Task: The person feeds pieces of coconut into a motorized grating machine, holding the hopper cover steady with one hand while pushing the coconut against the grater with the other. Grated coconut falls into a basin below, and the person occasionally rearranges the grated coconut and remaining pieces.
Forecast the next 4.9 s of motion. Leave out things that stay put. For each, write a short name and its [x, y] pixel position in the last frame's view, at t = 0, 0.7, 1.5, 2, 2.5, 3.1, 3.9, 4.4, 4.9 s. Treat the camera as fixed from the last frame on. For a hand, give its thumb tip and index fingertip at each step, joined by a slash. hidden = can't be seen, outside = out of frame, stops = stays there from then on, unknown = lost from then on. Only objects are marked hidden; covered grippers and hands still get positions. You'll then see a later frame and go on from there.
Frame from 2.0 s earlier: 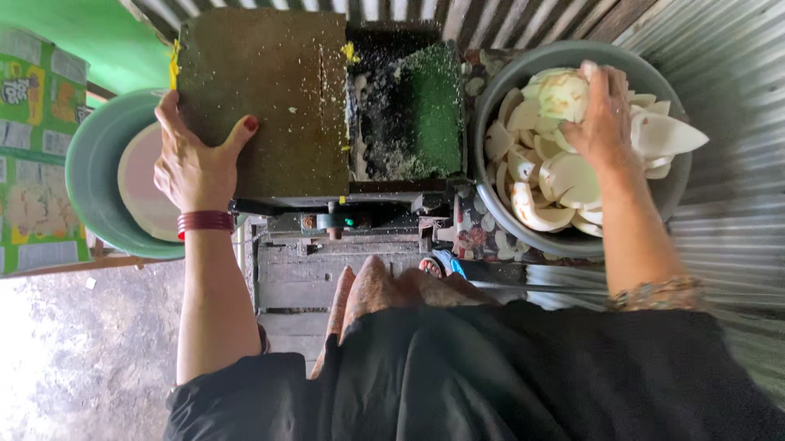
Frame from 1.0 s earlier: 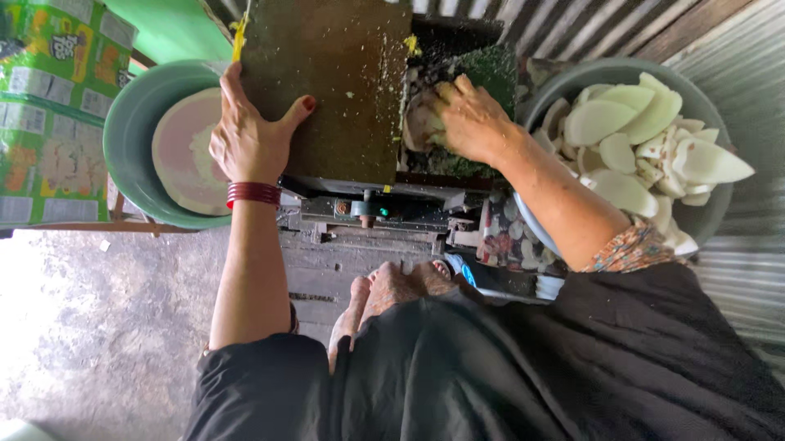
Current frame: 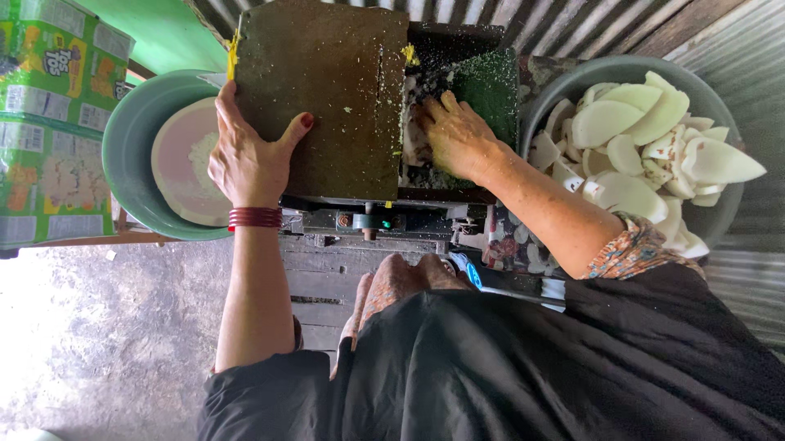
brown-speckled coconut pieces: [420, 135] [421, 138] [414, 144] [415, 140] [412, 140] [409, 138] [420, 139] [411, 145] [405, 143]
right hand: [443, 146]/[429, 124] [455, 140]/[423, 107] [438, 159]/[417, 117] [441, 146]/[424, 115] [426, 130]/[423, 122] [427, 140]/[414, 120] [458, 132]/[437, 117] [441, 139]/[437, 134] [428, 144]/[427, 136]

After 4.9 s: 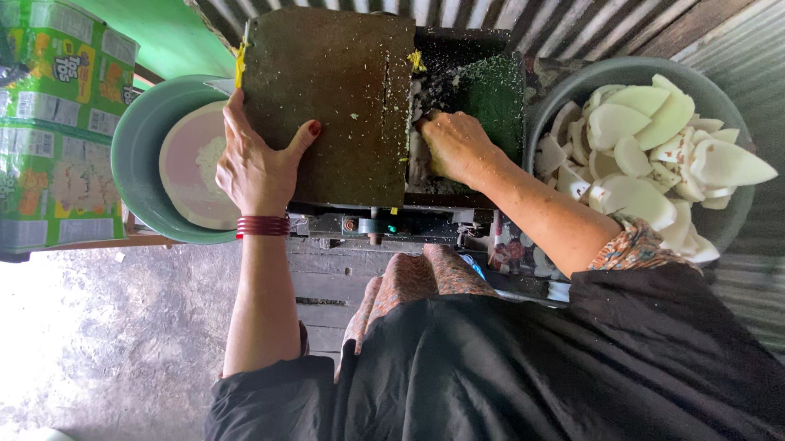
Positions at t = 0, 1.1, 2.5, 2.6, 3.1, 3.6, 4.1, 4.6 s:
oval white coconut piece: [617, 125] [617, 125] [617, 125] [617, 125] [617, 125] [617, 125] [608, 125] [468, 116]
right hand: [444, 154]/[443, 146] [445, 143]/[447, 132] [450, 141]/[449, 137] [443, 140]/[445, 136] [430, 144]/[438, 136] [424, 148]/[428, 136] [600, 110]/[606, 86] [476, 134]/[465, 84]

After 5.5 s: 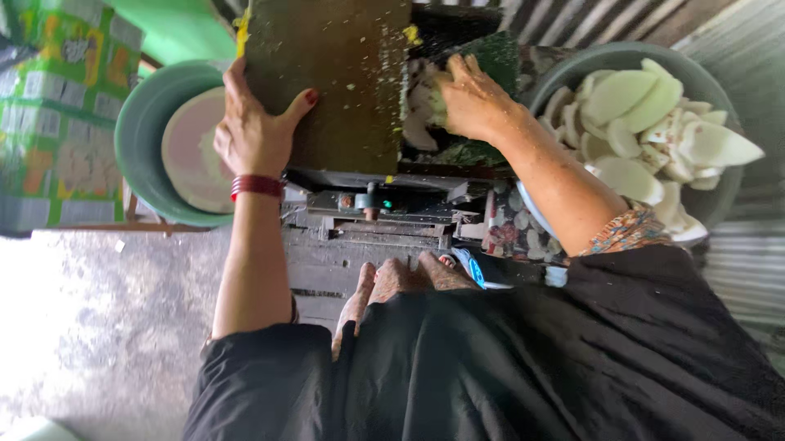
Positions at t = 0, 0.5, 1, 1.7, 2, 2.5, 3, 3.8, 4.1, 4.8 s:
right hand: [459, 108]/[454, 90] [451, 111]/[446, 97] [458, 106]/[449, 86] [454, 117]/[452, 114] [446, 118]/[446, 115] [443, 127]/[446, 115] [450, 118]/[445, 116] [445, 125]/[444, 116] [454, 125]/[452, 120] [439, 126]/[436, 114]

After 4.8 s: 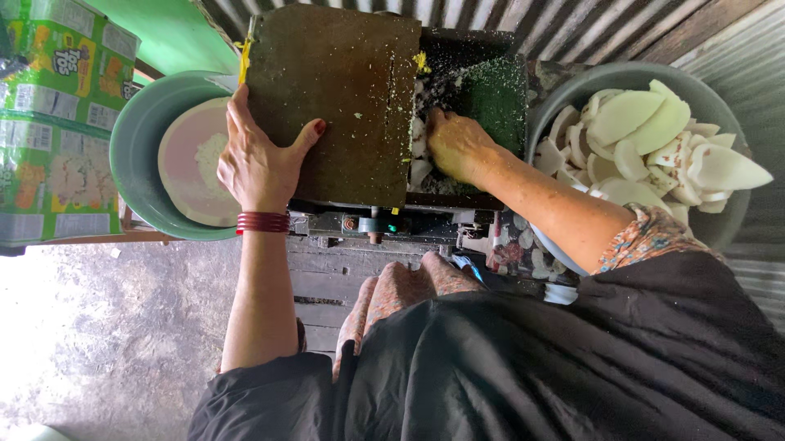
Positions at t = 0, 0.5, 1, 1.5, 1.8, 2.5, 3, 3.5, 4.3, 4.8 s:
bunch of long pale coconut slices: [640, 120] [640, 120] [640, 120] [658, 125] [629, 137] [453, 149] [452, 159] [447, 158] [433, 149] [449, 137]
right hand: [443, 144]/[440, 133] [434, 144]/[436, 139] [427, 148]/[421, 144] [601, 102]/[612, 68] [635, 113]/[632, 105] [467, 181]/[445, 141] [475, 186]/[454, 156] [461, 180]/[446, 149] [447, 169]/[457, 138] [464, 166]/[459, 112]

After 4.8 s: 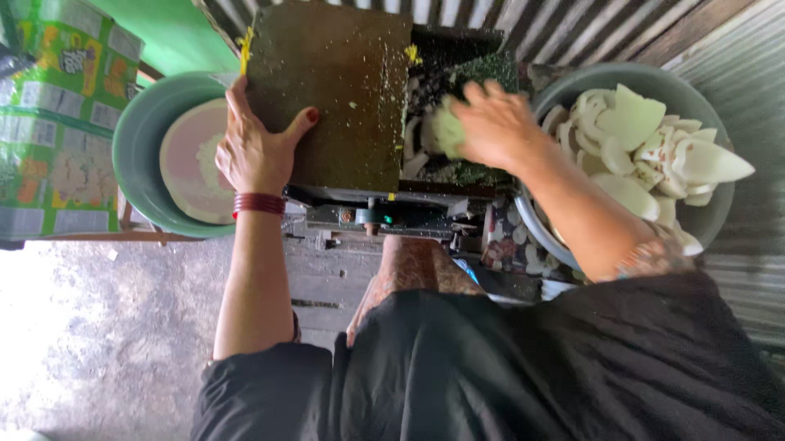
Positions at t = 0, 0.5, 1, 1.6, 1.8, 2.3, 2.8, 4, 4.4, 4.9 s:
bunch of long pale coconut slices: [444, 130] [424, 140] [431, 111] [422, 125] [420, 124] [422, 131] [418, 134] [419, 140] stops
right hand: [459, 158]/[454, 106] [435, 159]/[446, 142] [462, 127]/[461, 116] [446, 140]/[445, 130] [443, 137]/[440, 131] [457, 134]/[452, 131] [446, 139]/[443, 130] [449, 142]/[448, 138] [444, 146]/[440, 144] [427, 144]/[416, 137]

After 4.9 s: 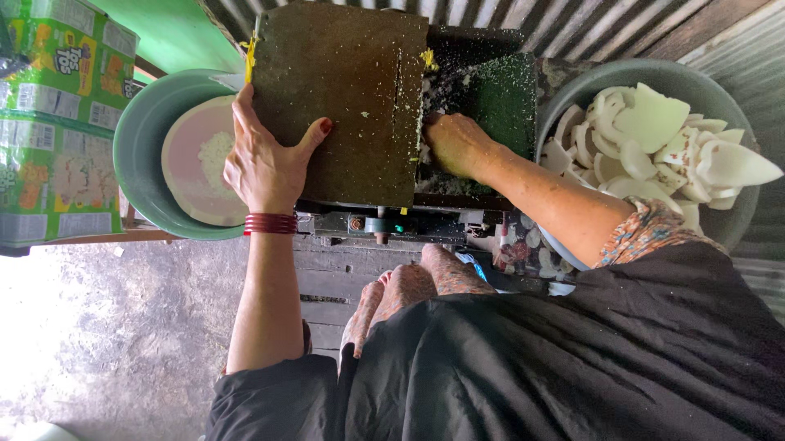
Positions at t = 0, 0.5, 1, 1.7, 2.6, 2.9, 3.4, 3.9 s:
broad pointed coconut pieces: [653, 119] [653, 119] [629, 125] [450, 120] [430, 132] [428, 144] [433, 139] [425, 143]
left hand: [330, 124]/[245, 88] [322, 128]/[245, 93] [314, 128]/[237, 93] [319, 120]/[238, 87] stops
right hand: [438, 145]/[427, 137] [437, 144]/[431, 140] [656, 114]/[670, 87] [469, 144]/[459, 114] [470, 160]/[477, 153] [458, 168]/[469, 160] [446, 169]/[438, 122] [451, 165]/[455, 150]

